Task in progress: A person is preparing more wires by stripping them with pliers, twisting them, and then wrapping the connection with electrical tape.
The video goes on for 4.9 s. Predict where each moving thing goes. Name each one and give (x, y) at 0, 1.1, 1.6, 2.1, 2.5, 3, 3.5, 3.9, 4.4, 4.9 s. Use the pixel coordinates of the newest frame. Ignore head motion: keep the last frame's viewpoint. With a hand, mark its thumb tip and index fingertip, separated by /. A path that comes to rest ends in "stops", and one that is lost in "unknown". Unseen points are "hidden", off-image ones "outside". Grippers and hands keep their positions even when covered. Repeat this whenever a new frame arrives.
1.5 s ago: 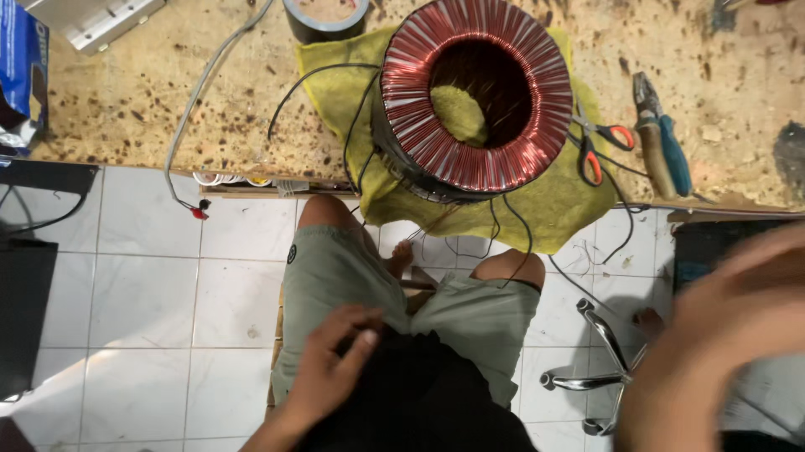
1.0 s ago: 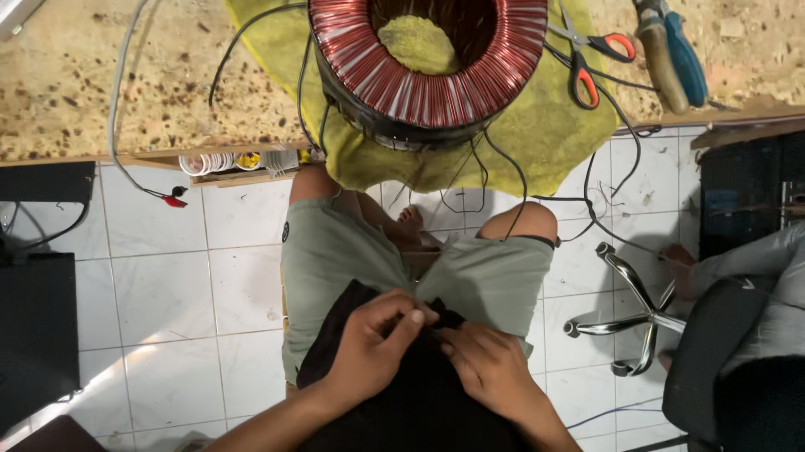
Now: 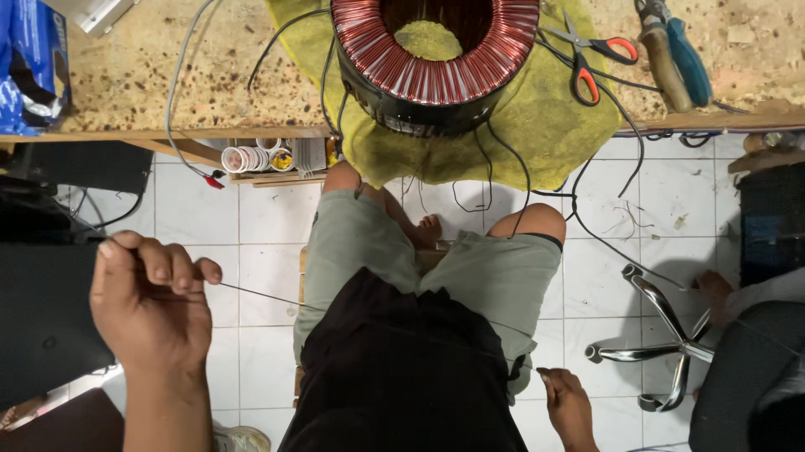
pliers with teal and tan handles: (669, 48) (669, 48) (669, 48) (669, 48) (669, 48) (669, 48) (669, 48) (669, 48) (651, 30) (603, 203)
thin black wire: (365, 320) (360, 263) (364, 286) (361, 268) (354, 278) (341, 269) (343, 263) (357, 248) (352, 257) (357, 257)
left hand: (111, 247)/(138, 251) (421, 290)/(431, 286) (424, 299)/(429, 296) (432, 306)/(433, 301) (417, 305)/(423, 307) (393, 302)/(401, 314) (397, 289)/(406, 300) (409, 284)/(418, 294) (398, 280)/(409, 291) (405, 259)/(420, 263)
right hand: (546, 378)/(539, 372) (433, 317)/(449, 333) (450, 279)/(444, 272) (439, 301)/(440, 292) (420, 304)/(425, 300) (414, 189)/(429, 176) (416, 161)/(441, 162) (433, 214)/(440, 206) (646, 41)/(668, 8) (582, 221)/(597, 188)

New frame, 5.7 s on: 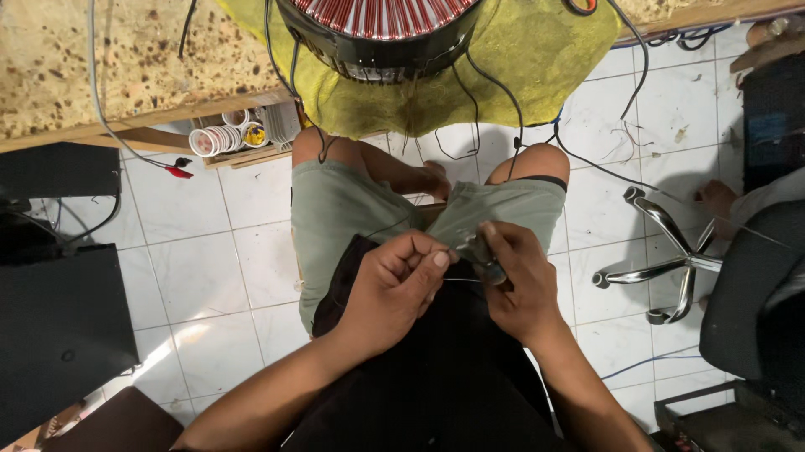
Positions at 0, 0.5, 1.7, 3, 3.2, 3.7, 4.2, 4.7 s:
pliers with teal and tan handles: (488, 261) (480, 280) (472, 281) (462, 252) (473, 246) (535, 245) (540, 231) (520, 232)
thin black wire: (396, 232) (379, 241) (379, 233) (408, 207) (388, 206) (428, 229) (464, 248) (465, 242)
left hand: (443, 252)/(452, 261) (449, 275)/(458, 274) (437, 277)/(448, 282) (438, 253)/(419, 292) (436, 255)/(416, 291) (433, 232)/(423, 275) (454, 245)/(463, 270) (454, 241)/(470, 256)
right hand: (480, 259)/(487, 222) (498, 274)/(477, 247) (488, 268)/(462, 247) (434, 252)/(441, 229) (446, 248)/(454, 216) (479, 248)/(494, 221) (484, 245)/(489, 217) (493, 225)/(507, 194)

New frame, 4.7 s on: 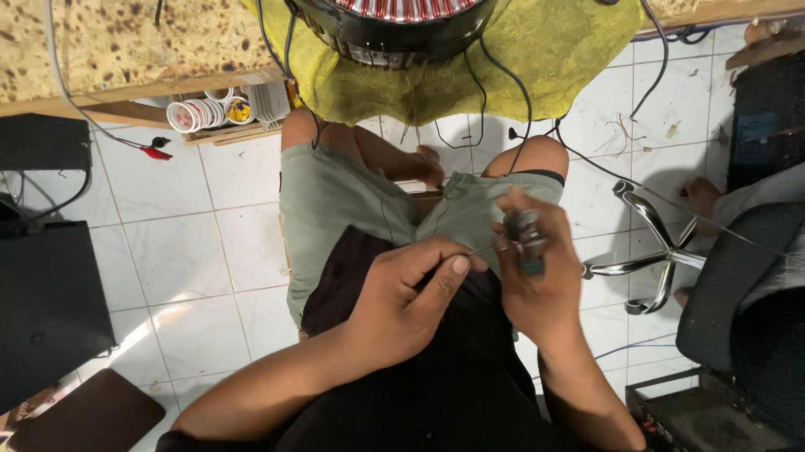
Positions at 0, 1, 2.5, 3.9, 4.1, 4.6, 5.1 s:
pliers with teal and tan handles: (526, 236) (488, 286) (570, 269) (495, 284) (504, 286) (507, 272) (503, 269)
thin black wire: (475, 252) (465, 276) (470, 235) (483, 263) (491, 271) (486, 262) (480, 262)
left hand: (464, 251)/(479, 267) (467, 290)/(432, 308) (476, 256)/(482, 268) (479, 283)/(466, 296) (486, 285)/(476, 302) (477, 278)/(474, 299) (478, 269)/(453, 299)
right hand: (498, 228)/(516, 196) (465, 264)/(466, 244) (526, 249)/(518, 246) (487, 251)/(488, 237) (483, 262)/(489, 241) (462, 274)/(456, 266) (479, 251)/(477, 230)

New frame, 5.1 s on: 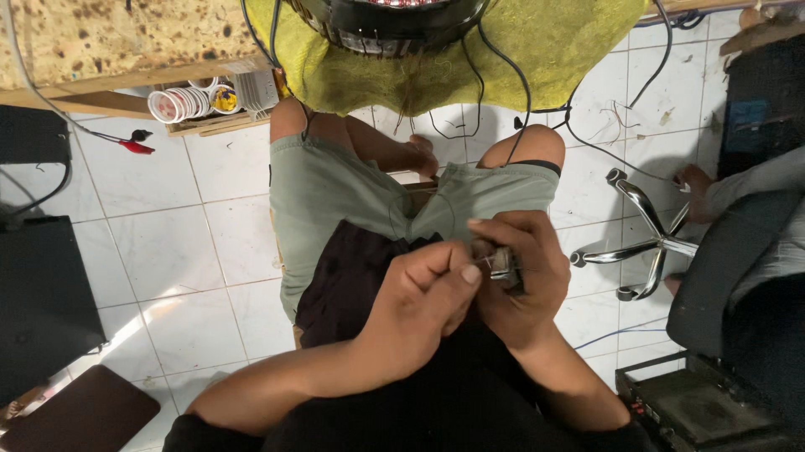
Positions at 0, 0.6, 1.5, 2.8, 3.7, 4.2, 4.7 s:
pliers with teal and tan handles: (503, 267) (497, 267) (511, 257) (506, 263) (593, 211) (655, 72) outside
thin black wire: (481, 262) (479, 263) (486, 258) (492, 254) (460, 233) (433, 220) (356, 158)
left hand: (479, 270)/(453, 301) (480, 275)/(445, 308) (500, 274)/(494, 260) (482, 251)/(482, 279) (435, 252)/(404, 283) (391, 248)/(380, 282) (338, 192)/(360, 221)
right hand: (479, 249)/(477, 228) (464, 243)/(464, 225) (482, 249)/(484, 203) (478, 255)/(471, 213) (585, 182)/(564, 168) unknown

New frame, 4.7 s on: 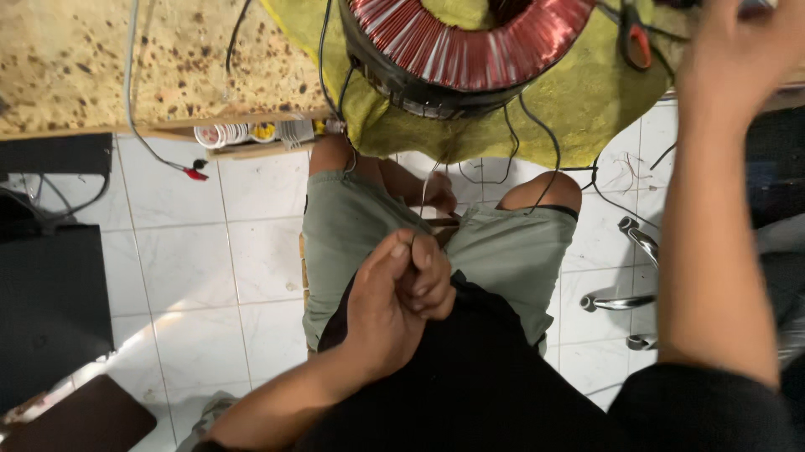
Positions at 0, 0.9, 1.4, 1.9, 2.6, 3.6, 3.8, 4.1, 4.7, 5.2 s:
pliers with teal and tan handles: (752, 6) (724, 11) stops
thin black wire: (423, 213) (471, 195) (474, 251) (449, 314) (454, 303) (473, 281) (482, 256) (460, 268) (482, 246) (431, 303)
left hand: (405, 243)/(421, 268) (458, 143)/(493, 146) (456, 240)/(474, 203) (443, 304)/(468, 293) (410, 240)/(429, 225) (445, 253)/(455, 234) (449, 257)/(458, 239) (446, 247)/(463, 230) (468, 258)/(471, 279) (426, 300)/(423, 326)
right hand: outside/(724, 25) (470, 244)/(465, 244) (491, 271)/(474, 265) (452, 325)/(452, 322) (483, 322)/(482, 319) (510, 307)/(504, 308) (506, 285)/(505, 290) (469, 270)/(466, 277) (500, 302)/(494, 285) (446, 301)/(438, 303)

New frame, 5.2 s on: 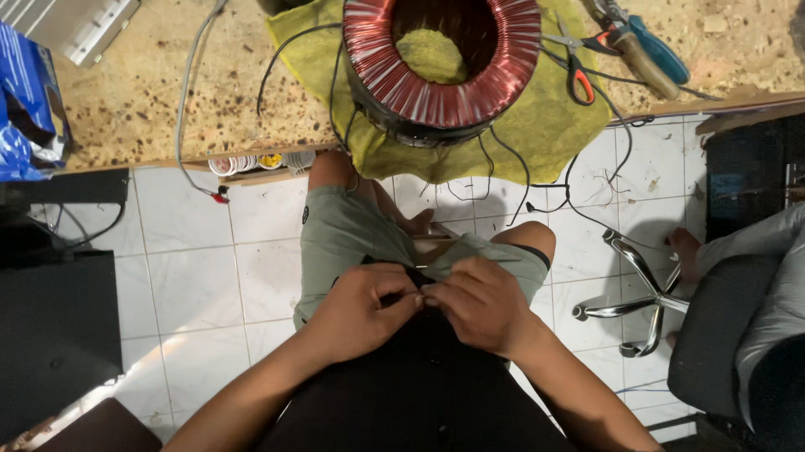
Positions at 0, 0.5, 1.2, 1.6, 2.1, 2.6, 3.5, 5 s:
thin black wire: (421, 289) (376, 259) (391, 246) (407, 273) (432, 280) (444, 282) (454, 287) (495, 300)
left hand: (417, 286)/(416, 307) (365, 265)/(370, 282) (386, 249)/(389, 264) (415, 277)/(409, 295) (424, 276)/(438, 292) (434, 286)/(435, 285) (443, 285)/(453, 285) (481, 307)/(485, 298)
right hand: (433, 287)/(427, 290) (423, 138)/(427, 142) (432, 209)/(442, 212) (435, 283)/(405, 269) (449, 266)/(437, 269) (452, 272)/(461, 317) (468, 278)/(468, 291) (490, 335)/(523, 281)

